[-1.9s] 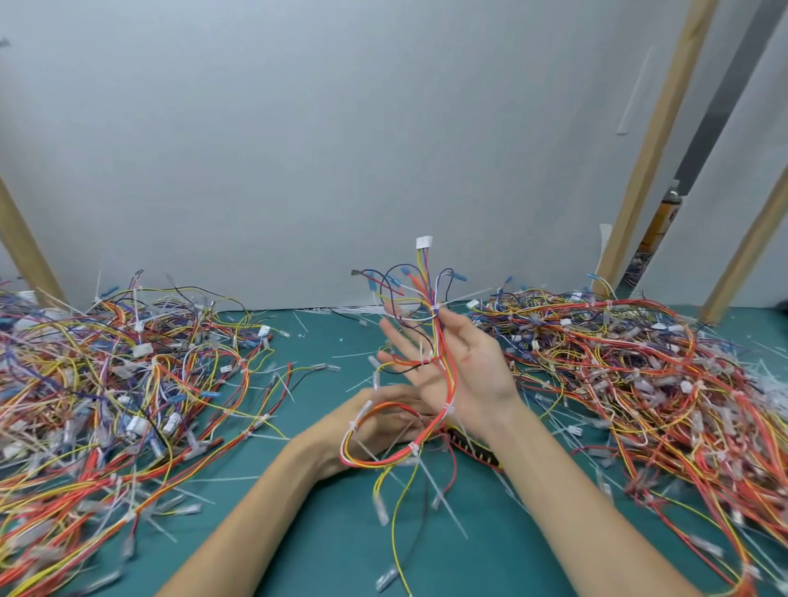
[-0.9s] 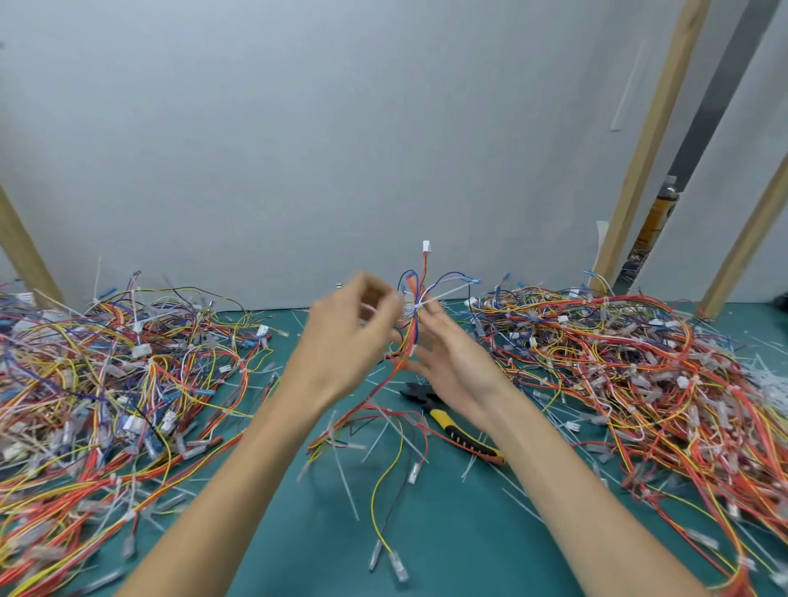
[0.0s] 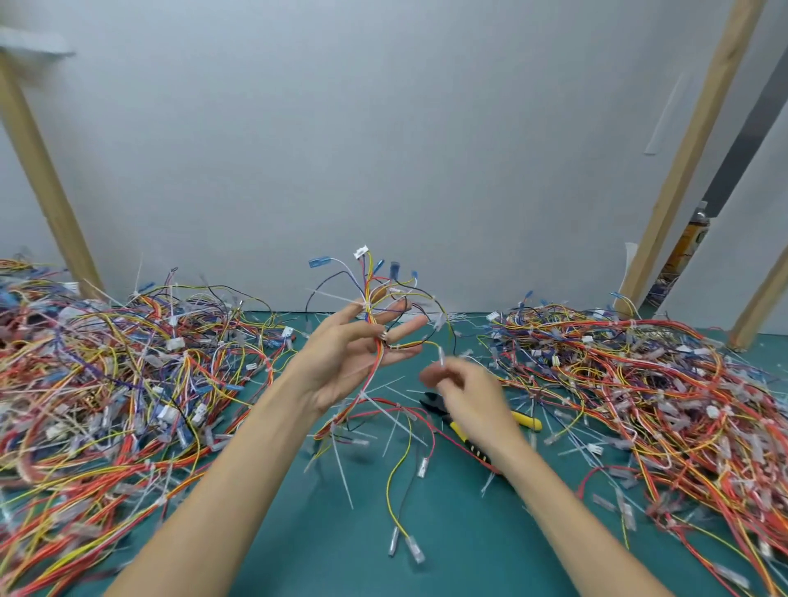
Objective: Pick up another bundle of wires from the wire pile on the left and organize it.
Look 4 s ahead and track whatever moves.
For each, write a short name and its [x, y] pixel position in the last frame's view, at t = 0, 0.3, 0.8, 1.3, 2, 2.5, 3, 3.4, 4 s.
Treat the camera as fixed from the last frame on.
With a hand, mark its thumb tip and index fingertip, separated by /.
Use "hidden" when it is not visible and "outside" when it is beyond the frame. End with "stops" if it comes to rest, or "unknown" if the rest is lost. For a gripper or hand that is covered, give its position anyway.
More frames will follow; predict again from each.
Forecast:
multicolored wire bundle with zip ties: [363, 391] [356, 391] [372, 397] [403, 408] [411, 399] [396, 392] [403, 349] [422, 352] [425, 368]
left hand: [390, 337]/[401, 302] [389, 338]/[403, 297] [365, 311]/[375, 269] [368, 359]/[363, 325] [372, 349]/[372, 329] [370, 342]/[382, 341] [375, 362]/[392, 356] [360, 363]/[409, 389] [381, 437]/[409, 407]
right hand: [441, 384]/[417, 377] [346, 450]/[336, 387] [368, 461]/[378, 477] [406, 470]/[392, 411] [405, 467]/[404, 405] [388, 451]/[390, 392] [390, 353]/[398, 320] [408, 357]/[419, 322] [414, 366]/[434, 330]

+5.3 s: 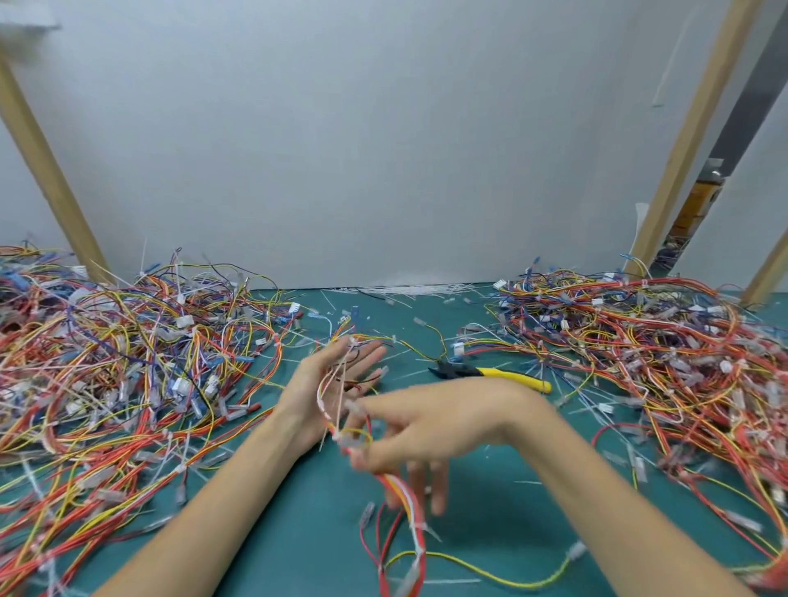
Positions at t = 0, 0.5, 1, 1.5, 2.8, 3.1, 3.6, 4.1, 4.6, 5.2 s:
multicolored wire bundle with zip ties: [342, 437] [286, 439] [305, 447] [305, 448] [313, 384] [308, 388] [326, 427] [320, 438] stops
left hand: [347, 335]/[377, 347] [356, 348]/[379, 328] [357, 343]/[361, 320] [353, 341]/[358, 319] [359, 236]/[360, 241] [362, 266]/[383, 254] [375, 349]/[394, 328] [372, 363]/[385, 326] [374, 357]/[389, 331] [367, 338]/[365, 335]
right hand: [351, 460]/[357, 455] [418, 365]/[414, 348] [438, 319]/[450, 351] [437, 301]/[444, 326] [389, 376]/[396, 391] [431, 337]/[427, 348] [413, 339]/[422, 312] [409, 371]/[408, 350] [399, 391]/[399, 356] [465, 351]/[469, 345]

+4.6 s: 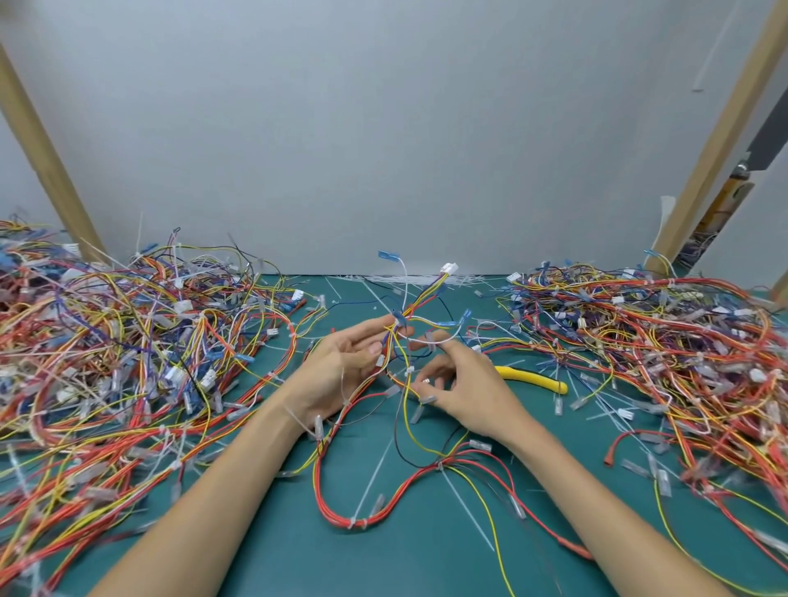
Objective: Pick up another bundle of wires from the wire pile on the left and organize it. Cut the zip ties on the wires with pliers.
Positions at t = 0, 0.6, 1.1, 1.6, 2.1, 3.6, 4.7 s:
multicolored wire bundle with zip ties: [327, 437] [325, 433] [325, 432] [325, 436] [325, 442] [352, 448] [352, 440]
yellow and black pliers: [515, 375] [515, 375] [498, 388] [537, 380] [525, 311] [520, 337] [560, 344]
left hand: [385, 351]/[401, 324] [378, 331]/[376, 327] [367, 330]/[368, 322] [362, 327]/[369, 314] [393, 345]/[388, 347] [442, 335]/[438, 368] [422, 302]/[427, 303]
right hand: [410, 388]/[412, 352] [484, 349]/[487, 342] [489, 424]/[491, 357] [518, 385]/[530, 392] [505, 281]/[483, 304] [466, 363]/[490, 345] [471, 355]/[491, 346]

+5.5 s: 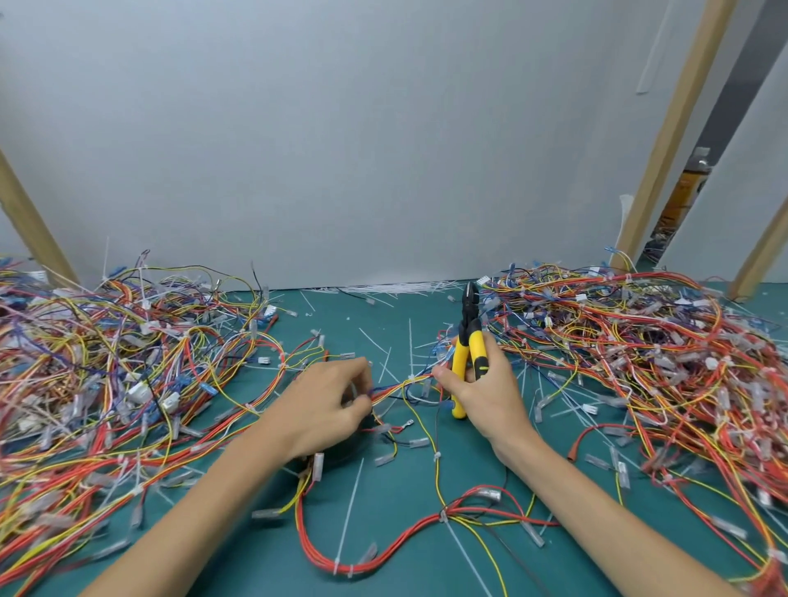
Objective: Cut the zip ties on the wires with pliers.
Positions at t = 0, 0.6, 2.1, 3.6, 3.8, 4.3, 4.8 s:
multicolored wire bundle with zip ties: [308, 468] [301, 465] [312, 473] [311, 481] [309, 488] stops
yellow and black pliers: [469, 345] [469, 341] [443, 343] [419, 381] stops
left hand: [371, 396]/[365, 399] [356, 358]/[360, 370] [360, 346]/[348, 368] [379, 372]/[372, 385] [380, 373]/[373, 386] [379, 374]/[374, 387] [383, 380]/[380, 390]
right hand: [430, 364]/[452, 351] [447, 341]/[448, 349] [429, 352]/[436, 337] [407, 394]/[421, 379] [408, 394]/[424, 380] [407, 397]/[420, 381] [405, 400]/[426, 390]

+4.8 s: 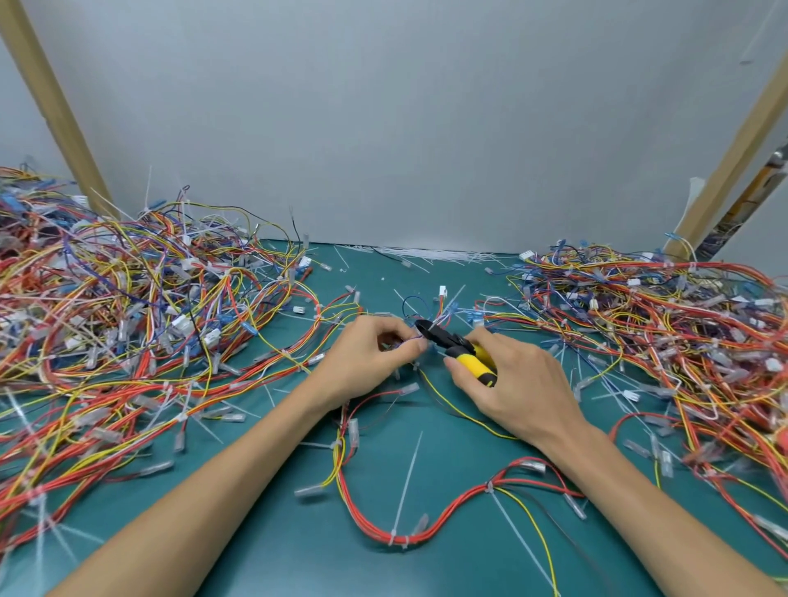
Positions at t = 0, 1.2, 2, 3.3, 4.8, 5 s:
right hand: [447, 365]/[467, 357] [462, 374]/[477, 364] [468, 368]/[489, 365] [479, 367]/[499, 364] stops

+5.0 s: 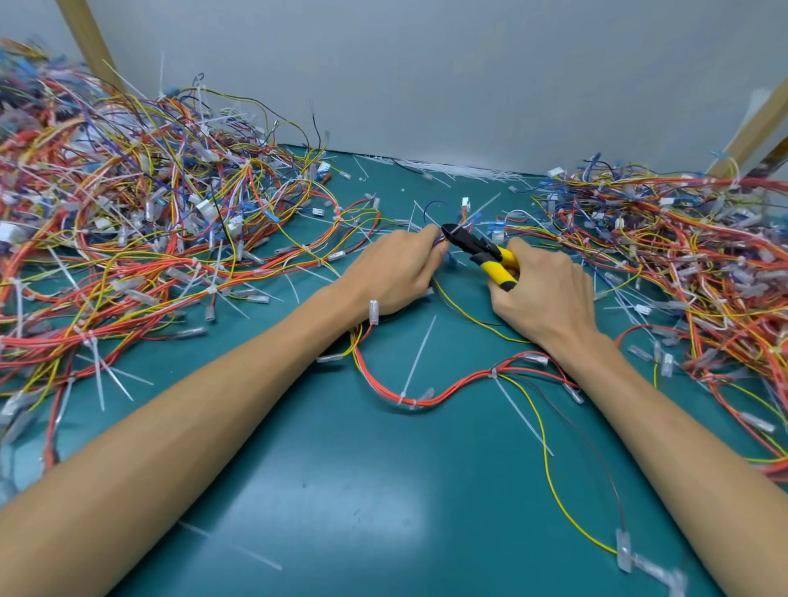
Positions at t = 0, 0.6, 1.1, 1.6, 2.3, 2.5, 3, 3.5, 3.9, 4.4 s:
multicolored wire bundle with zip ties: [358, 332] [357, 331] [358, 331] [357, 332] [356, 332] [357, 336] [355, 315] [344, 313] [356, 307] [349, 313]
yellow and black pliers: [486, 255] [484, 252] [484, 254] [495, 243] [533, 224] [521, 231] [513, 234] [499, 244] [505, 238] [540, 224]
left hand: [447, 241]/[427, 250] [445, 244]/[430, 245] [446, 244]/[435, 242] [446, 242]/[426, 251] [446, 241]/[427, 251] [446, 242]/[427, 251] [393, 199]/[426, 216] [391, 208]/[389, 212] [387, 195]/[406, 207] [388, 217]/[422, 222]
right hand: [487, 273]/[511, 273] [484, 275]/[502, 253] [490, 273]/[511, 273] [497, 269]/[517, 266] [520, 239]/[543, 253] [512, 244]/[534, 247] [504, 257]/[526, 257] [498, 266]/[509, 257] [502, 259]/[512, 250] [521, 233]/[539, 250]

